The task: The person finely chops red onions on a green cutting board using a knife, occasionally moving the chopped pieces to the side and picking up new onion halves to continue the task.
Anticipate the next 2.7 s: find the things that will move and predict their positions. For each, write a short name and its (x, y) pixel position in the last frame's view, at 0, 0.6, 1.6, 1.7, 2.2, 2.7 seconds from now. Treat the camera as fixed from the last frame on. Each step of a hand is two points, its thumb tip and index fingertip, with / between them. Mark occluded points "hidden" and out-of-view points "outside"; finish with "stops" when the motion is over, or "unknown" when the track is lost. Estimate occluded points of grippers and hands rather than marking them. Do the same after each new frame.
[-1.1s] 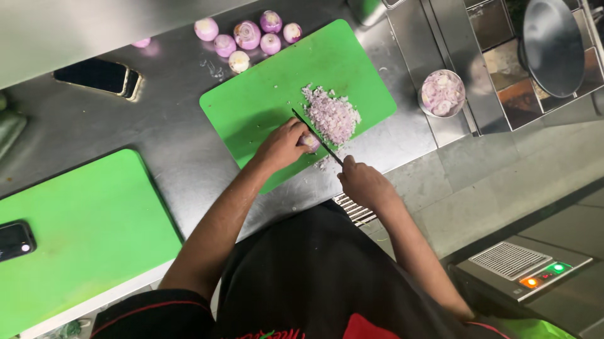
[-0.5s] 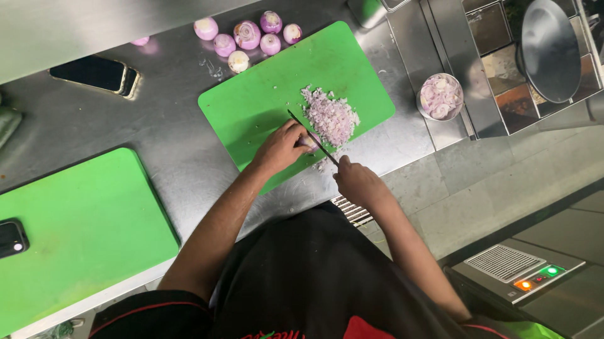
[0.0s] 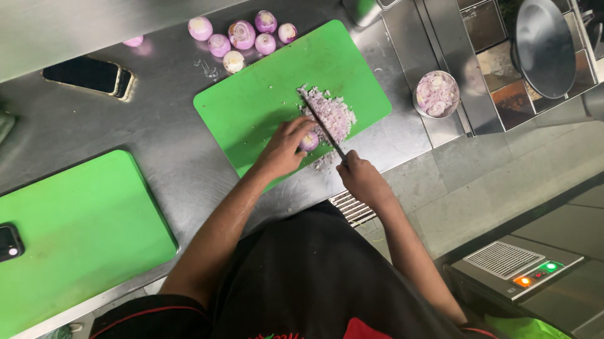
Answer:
kitchen knife: (326, 130) (315, 137) (311, 136) (317, 143) (311, 142) (318, 151)
left hand: (306, 152)/(310, 127) (308, 157)/(302, 135) (308, 158)/(303, 140) stops
right hand: (339, 167)/(347, 163) (334, 172)/(344, 167) (329, 173)/(338, 167) (343, 181)/(353, 175) (330, 176)/(338, 171) (339, 189)/(347, 182)

